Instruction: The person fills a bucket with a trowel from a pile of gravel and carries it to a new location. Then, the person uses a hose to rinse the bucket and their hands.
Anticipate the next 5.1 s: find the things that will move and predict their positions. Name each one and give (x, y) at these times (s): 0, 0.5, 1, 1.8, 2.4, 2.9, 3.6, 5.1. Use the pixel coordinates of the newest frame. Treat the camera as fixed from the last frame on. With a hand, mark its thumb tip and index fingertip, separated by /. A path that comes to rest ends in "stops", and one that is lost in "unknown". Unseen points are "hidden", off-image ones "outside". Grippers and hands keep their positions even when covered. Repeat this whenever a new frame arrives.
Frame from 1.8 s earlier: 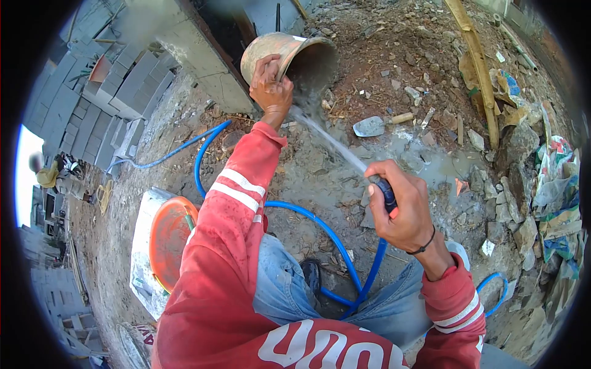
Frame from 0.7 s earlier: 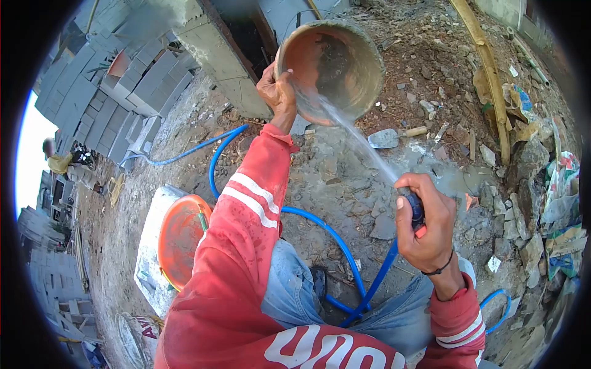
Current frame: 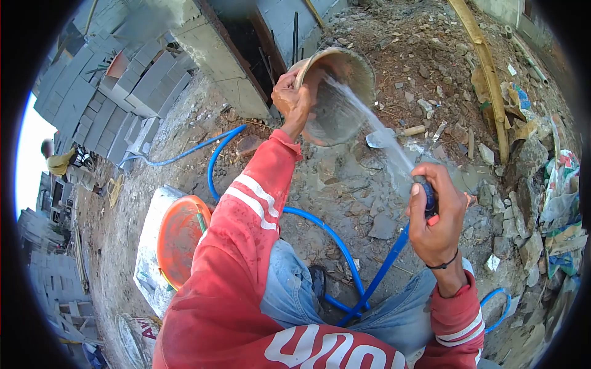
cement-stained orange bucket: (331, 95) (332, 99) (338, 97) (333, 84) (328, 84) (327, 79) (325, 84) (340, 118)
blue hose with spray nozzle: (426, 196) (427, 197) (427, 198) (407, 210) (427, 197) (387, 215) (394, 211) (440, 190)
left hand: (301, 84)/(301, 79) (304, 84)/(306, 78) (311, 84)/(314, 75) (304, 75)/(307, 63) (304, 75)/(307, 62) (296, 72)/(299, 67) (286, 77)/(284, 68) (298, 104)/(298, 100)
right hand: (417, 187)/(417, 173) (418, 187)/(420, 171) (419, 188)/(420, 172) (398, 199)/(397, 183) (420, 188)/(421, 172) (380, 210)/(379, 195) (389, 202)/(388, 190) (434, 178)/(435, 169)

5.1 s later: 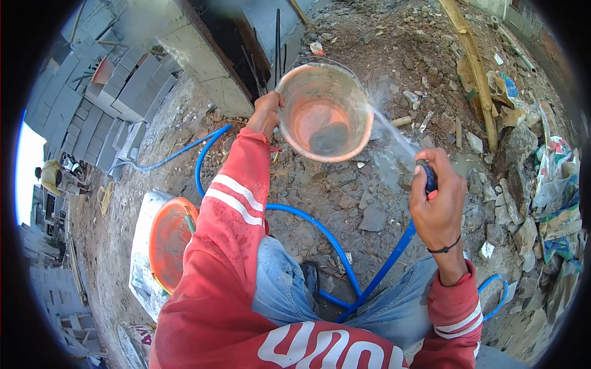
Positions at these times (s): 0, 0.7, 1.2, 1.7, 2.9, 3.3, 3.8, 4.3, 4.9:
cement-stained orange bucket: (324, 112) (316, 173) (313, 175) (309, 175) (324, 182) (312, 147) (284, 102) (278, 86) (272, 86)
blue hose with spray nozzle: (428, 178) (421, 176) (420, 174) (397, 188) (342, 206) (396, 179) (410, 183) (405, 189) (419, 186)
left hand: (281, 100)/(282, 96) (304, 134)/(317, 122) (297, 140)/(301, 135) (277, 160)/(281, 152) (299, 171)/(291, 160) (279, 142)/(278, 137) (241, 104)/(241, 92) (235, 87)/(232, 77) (225, 89)/(225, 77)
right hand: (420, 166)/(421, 157) (419, 169)/(423, 162) (413, 164)/(414, 160) (392, 185)/(391, 173) (339, 204)/(332, 192) (388, 172)/(387, 163) (402, 174)/(400, 161) (397, 179)/(393, 165) (408, 176)/(409, 160)

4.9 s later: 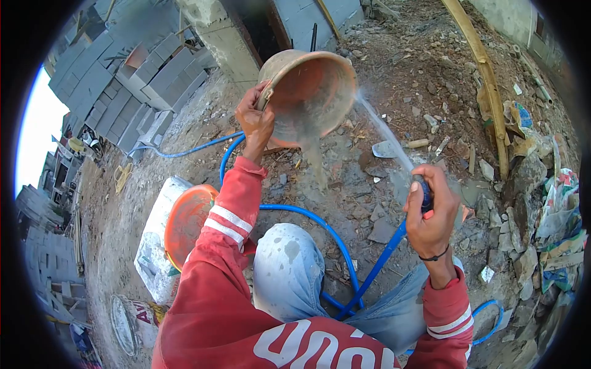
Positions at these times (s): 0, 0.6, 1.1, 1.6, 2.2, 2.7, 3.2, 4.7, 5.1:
cement-stained orange bucket: (307, 97) (311, 94) (319, 102) (321, 107) (305, 129) (318, 114) (355, 140) (342, 108) (339, 114)
blue hose with spray nozzle: (423, 193) (393, 206) (394, 208) (410, 199) (418, 195) (409, 197) (409, 200) (390, 196) (400, 188)
left hand: (266, 93)/(267, 82) (269, 92)/(268, 82) (274, 106)/(275, 98) (277, 109)/(279, 104) (262, 127)/(258, 128) (311, 143)/(320, 137) (349, 172)/(353, 170) (321, 135)/(322, 131) (324, 141)/(330, 139)
right hand: (415, 184)/(416, 171) (388, 198)/(384, 183) (385, 202)/(384, 185) (402, 190)/(401, 175) (412, 186)/(413, 172) (401, 187)/(399, 175) (402, 189)/(401, 180) (386, 188)/(382, 177) (394, 181)/(391, 168)

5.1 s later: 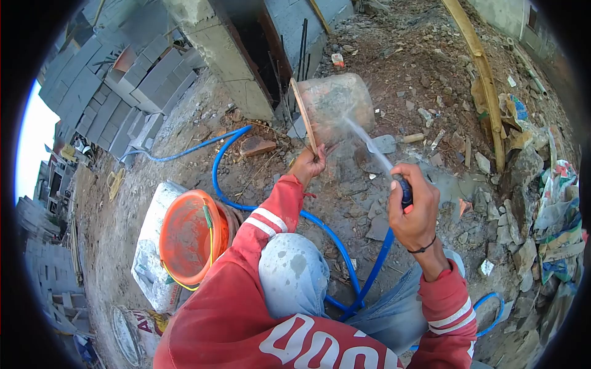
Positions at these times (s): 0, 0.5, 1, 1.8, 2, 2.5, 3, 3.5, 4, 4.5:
cement-stained orange bucket: (332, 111) (335, 105) (311, 120) (306, 134) (319, 141) (341, 123) (337, 116) (348, 136) (359, 113) hidden
blue hose with spray nozzle: (403, 191) (380, 203) (424, 192) (424, 192) (417, 193) (403, 192) (395, 201) (398, 200) (426, 183) hidden
left hand: (319, 139)/(324, 137) (325, 137)/(335, 137) (305, 148)/(318, 145) (286, 153)/(296, 148) (290, 151)/(297, 145) (320, 150)/(326, 146) (307, 133)/(304, 123) (342, 141)/(351, 133) (349, 122)/(354, 118) unknown
right hand: (396, 183)/(393, 170) (375, 197)/(374, 185) (419, 180)/(421, 170) (416, 185)/(417, 174) (411, 186)/(412, 175) (397, 186)/(399, 176) (391, 192)/(391, 181) (392, 195)/(390, 181) (419, 175)/(421, 165) unknown

